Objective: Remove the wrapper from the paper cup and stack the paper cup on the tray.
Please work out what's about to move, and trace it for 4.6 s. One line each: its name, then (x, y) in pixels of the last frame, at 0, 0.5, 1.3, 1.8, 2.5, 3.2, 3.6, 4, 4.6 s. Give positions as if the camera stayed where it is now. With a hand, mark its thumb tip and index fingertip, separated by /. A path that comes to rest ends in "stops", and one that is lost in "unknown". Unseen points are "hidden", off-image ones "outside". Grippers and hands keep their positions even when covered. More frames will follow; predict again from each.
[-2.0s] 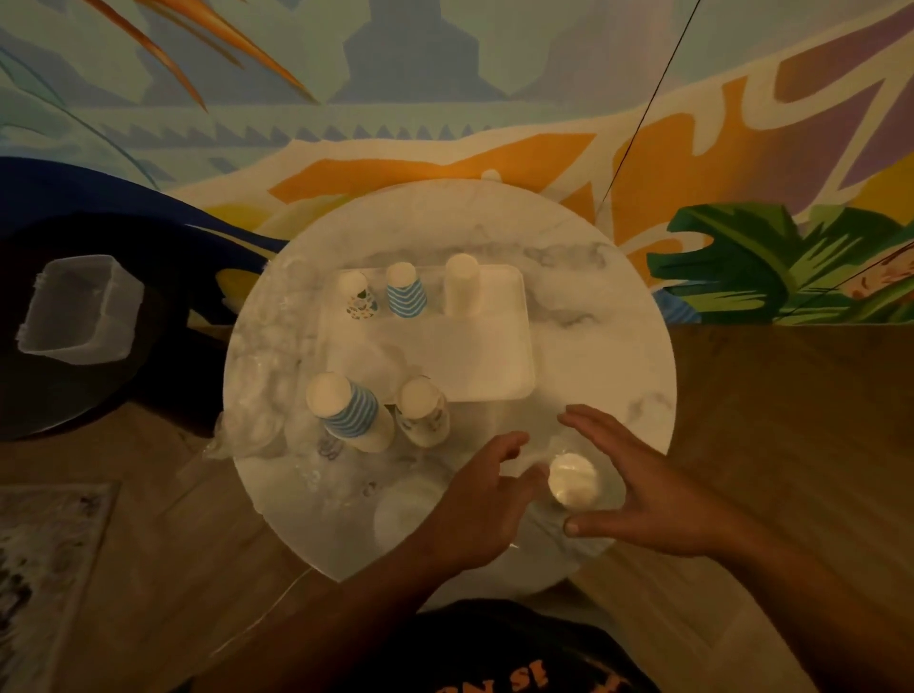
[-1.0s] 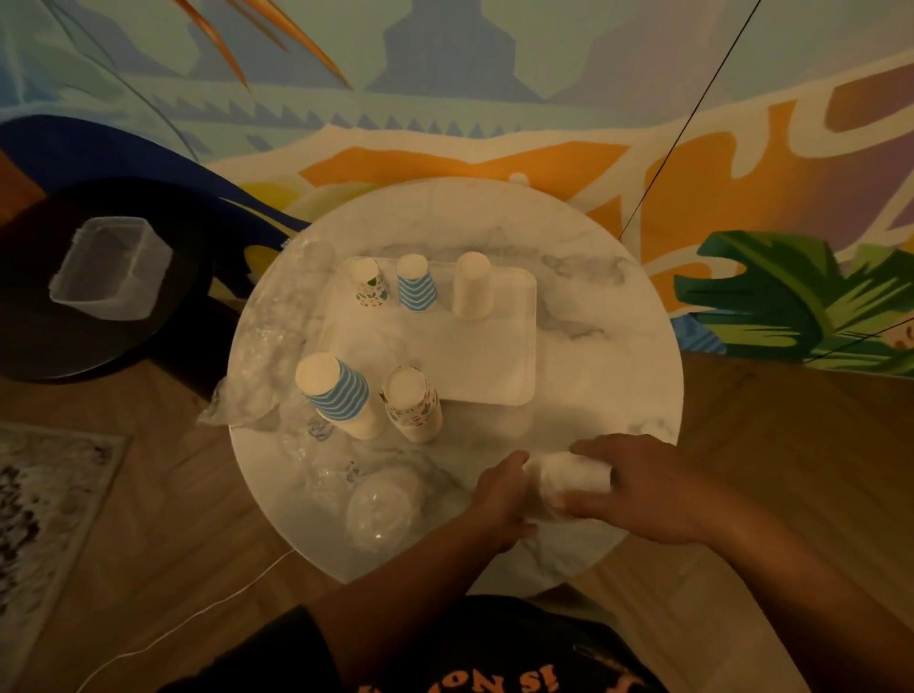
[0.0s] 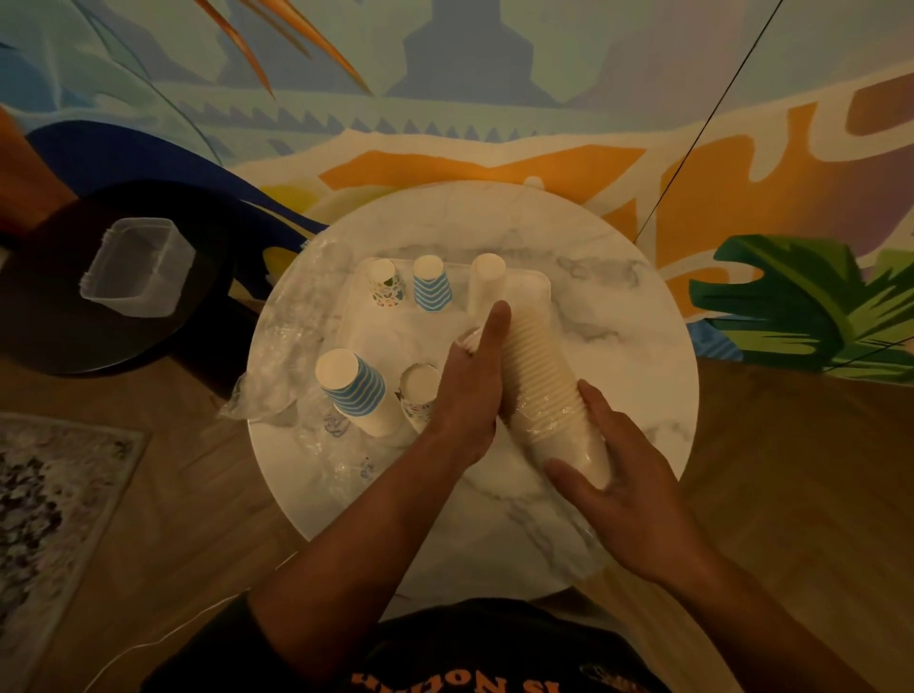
stack of white paper cups: (550, 400) (518, 357) (468, 326) (437, 307) (350, 281) (477, 345) (506, 372) (509, 384) (516, 443)
clear plastic wrapper: (557, 417) (541, 410) (521, 389) (501, 378) (499, 382) (591, 309) stops
left hand: (503, 305)/(519, 319) (523, 329)/(510, 326) (504, 320)/(499, 312) (464, 305)/(464, 293) (376, 263)/(367, 261) (503, 322)/(496, 316) (512, 351)/(517, 339) (517, 362)/(519, 350) (501, 390)/(524, 411)
right hand: (552, 465)/(584, 383) (527, 418)/(558, 348) (554, 312)/(529, 325) (476, 405)/(491, 332) (552, 407)/(541, 391) (591, 337)/(610, 319) (574, 361)/(596, 336) (579, 351)/(597, 316) (515, 439)/(505, 344)

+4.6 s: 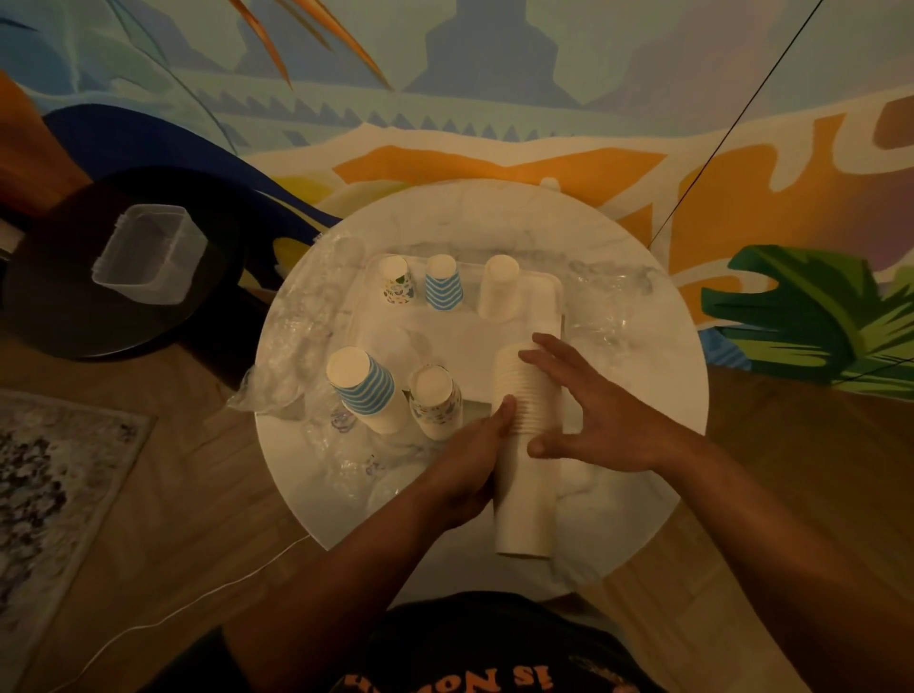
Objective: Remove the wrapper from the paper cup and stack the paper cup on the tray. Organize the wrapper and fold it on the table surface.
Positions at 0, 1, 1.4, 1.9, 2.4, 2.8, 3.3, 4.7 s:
stack of white paper cups: (526, 450) (509, 446) (514, 437) (526, 411) (527, 413) (513, 413) stops
clear plastic wrapper: (393, 490) (393, 490) (393, 490) (393, 490) (393, 490) (393, 490) (393, 490) (377, 519)
left hand: (514, 396)/(535, 418) (525, 435)/(505, 407) (488, 400)/(510, 411) (509, 380)/(513, 378) (514, 387)/(509, 381) (444, 432)/(449, 426) (387, 456)/(386, 442) (345, 425)/(379, 363)
right hand: (527, 448)/(520, 350) (540, 414)/(524, 387) (536, 411)/(519, 402) (537, 391)/(523, 379) (535, 402)/(525, 377) (578, 409)/(564, 377) (404, 476)/(425, 447) (403, 461)/(406, 386)

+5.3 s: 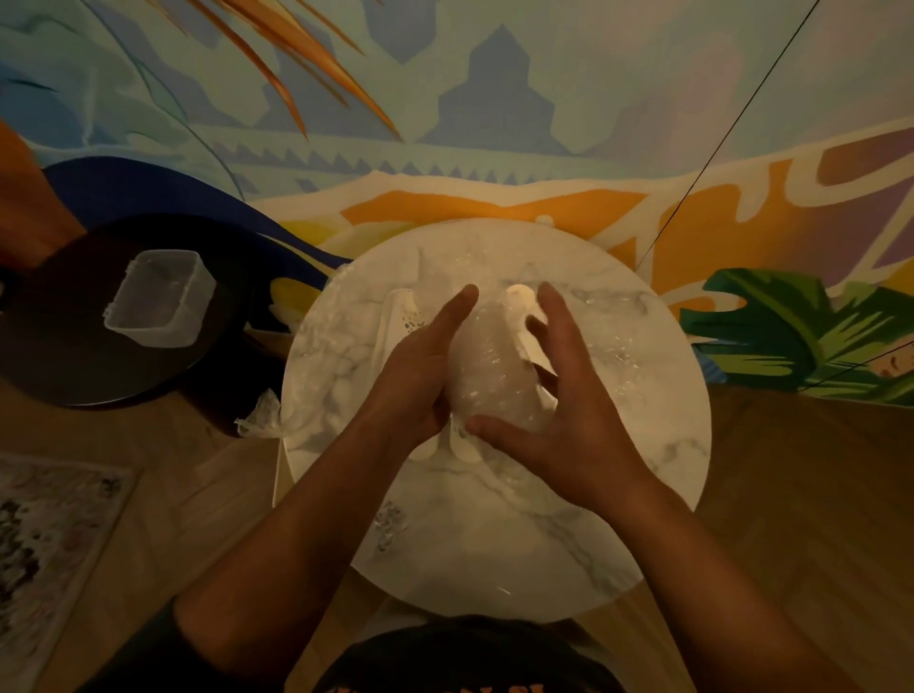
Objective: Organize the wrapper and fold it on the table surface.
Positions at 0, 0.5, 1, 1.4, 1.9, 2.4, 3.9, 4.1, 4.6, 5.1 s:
stack of clear plastic lids: (493, 374) (527, 358) (505, 347) (503, 365) (507, 364) (516, 366) (521, 374) (518, 376) (500, 389) (481, 373)
clear plastic wrapper: (493, 374) (525, 364) (505, 351) (503, 372) (508, 370) (516, 376) (521, 388) (519, 393) (493, 409) (470, 391)
left hand: (474, 292)/(493, 313) (511, 297)/(526, 302) (484, 288)/(482, 263) (499, 294)/(495, 282) (506, 307)/(501, 287) (500, 303)/(520, 305) (525, 350)/(518, 320) (530, 377)/(516, 345) (494, 374)/(508, 345) (456, 345)/(487, 353)
right hand: (468, 419)/(539, 291) (513, 345)/(553, 289) (504, 370)/(537, 304) (489, 381)/(535, 289) (477, 403)/(515, 298) (484, 393)/(530, 299) (544, 331)/(552, 296) (543, 359)/(544, 306) (537, 327)/(528, 330) (479, 392)/(504, 315)

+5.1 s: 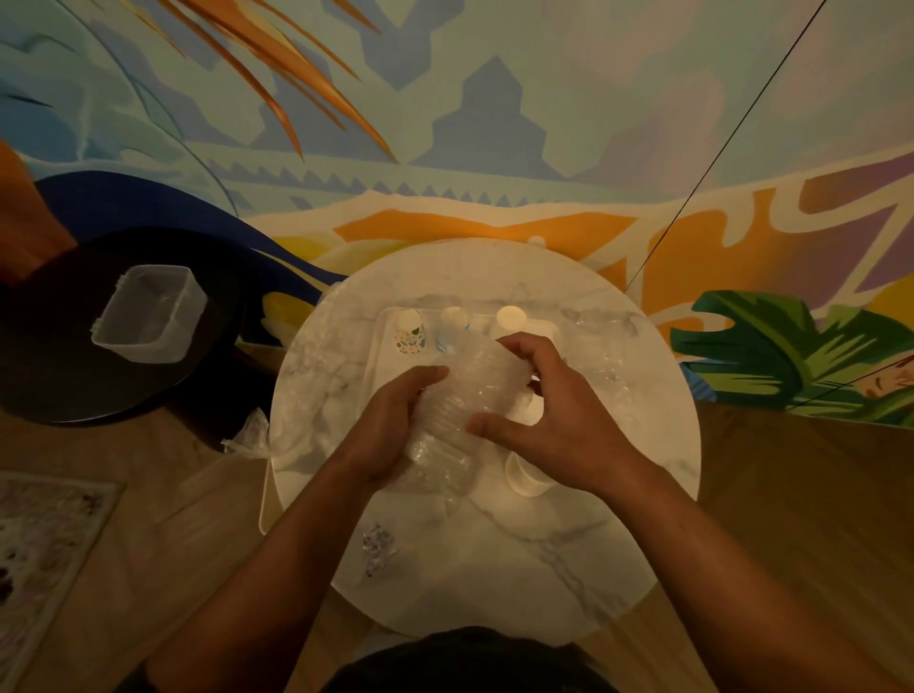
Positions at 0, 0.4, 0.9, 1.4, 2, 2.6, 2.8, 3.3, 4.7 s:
stack of clear plastic lids: (468, 403) (490, 363) (463, 373) (454, 366) (458, 374) (473, 368) (470, 366) (455, 417) (470, 529)
clear plastic wrapper: (457, 421) (482, 368) (451, 378) (447, 367) (447, 371) (463, 367) (462, 366) (447, 417) (470, 523)
left hand: (445, 373)/(475, 381) (434, 372)/(445, 337) (392, 368)/(404, 350) (374, 346)/(382, 350) (382, 326)/(395, 327) (399, 328)/(418, 320) (404, 347)/(407, 335) (398, 403)/(388, 360) (449, 521)/(452, 513)
right hand: (466, 422)/(493, 344) (500, 361)/(542, 311) (548, 342)/(514, 337) (523, 360)/(518, 336) (521, 373)/(501, 352) (532, 370)/(533, 374) (537, 364)/(527, 359) (508, 424)/(493, 436) (493, 530)/(499, 506)

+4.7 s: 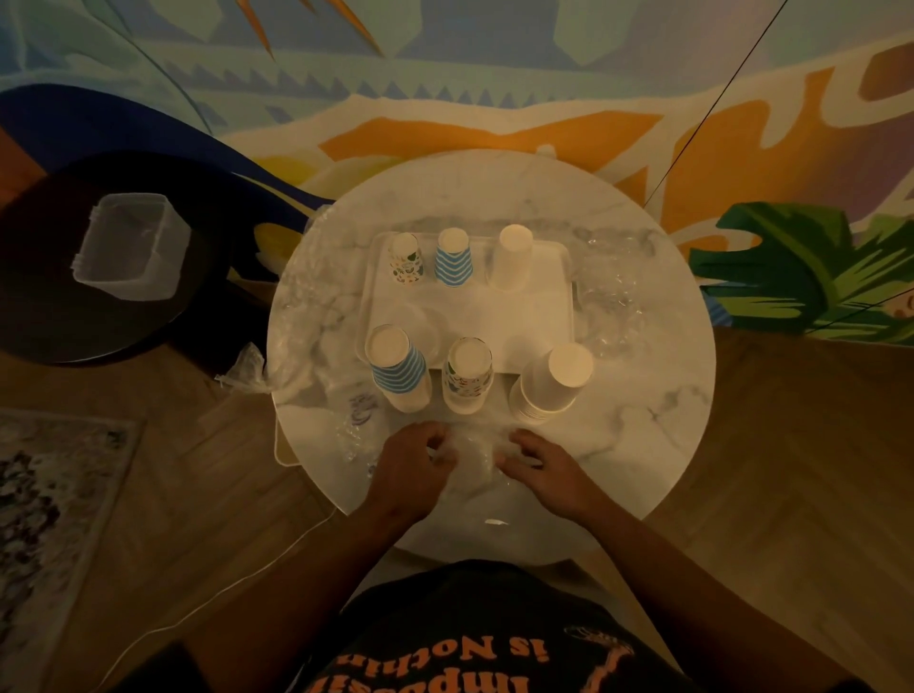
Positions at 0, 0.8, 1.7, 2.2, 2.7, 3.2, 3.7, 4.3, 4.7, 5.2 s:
stack of clear plastic lids: (473, 457) (490, 459) (493, 454) (495, 457) (492, 453) stops
clear plastic wrapper: (473, 451) (491, 453) (501, 440) (505, 447) (516, 433) (513, 441) (537, 432) (549, 418) (532, 367) (534, 333)
left hand: (452, 450)/(454, 442) (495, 485)/(488, 427) (499, 465)/(486, 415) (495, 474)/(489, 440) (501, 479)/(482, 412) (499, 466)/(488, 417) (504, 483)/(475, 405) (533, 508)/(487, 350) (487, 423)/(504, 414) (518, 358)/(511, 331)
right hand: (497, 458)/(503, 435) (510, 437)/(502, 431) (512, 444)/(512, 436) (516, 466)/(521, 456) (517, 439)/(525, 416) (510, 458)/(509, 430) (548, 434)/(536, 424) (522, 443)/(528, 409) (552, 345)/(546, 334) (526, 340)/(543, 265)

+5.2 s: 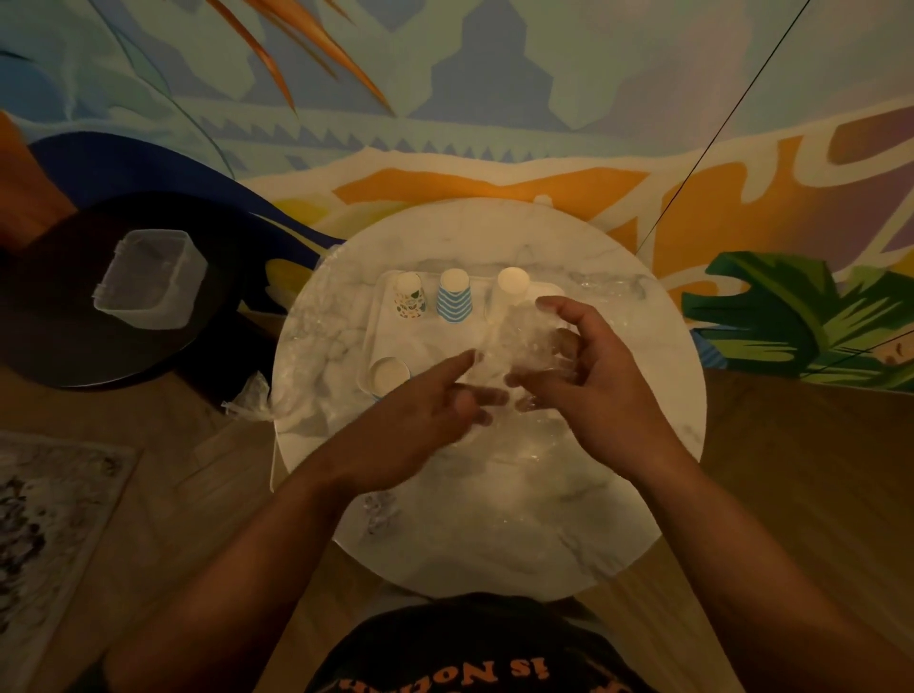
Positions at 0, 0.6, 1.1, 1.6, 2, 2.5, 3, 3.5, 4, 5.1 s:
clear plastic wrapper: (526, 369) (547, 388) (417, 274) (312, 254) (319, 279) (324, 297) stops
left hand: (509, 391)/(504, 366) (550, 472)/(537, 475) (382, 361)/(392, 317) (329, 318)/(311, 283) (344, 324)/(335, 302) (347, 342)/(328, 306) (348, 328)/(295, 303) (351, 333)/(308, 312) (346, 327)/(303, 305) (409, 371)/(397, 333)
right hand: (517, 374)/(533, 307) (553, 320)/(542, 312) (495, 182)/(483, 195) (336, 211)/(348, 218) (333, 258)/(360, 243) (356, 285)/(370, 279) (378, 281)/(386, 275) (395, 296)/(405, 298) (409, 313)/(417, 316) (427, 368)/(442, 368)

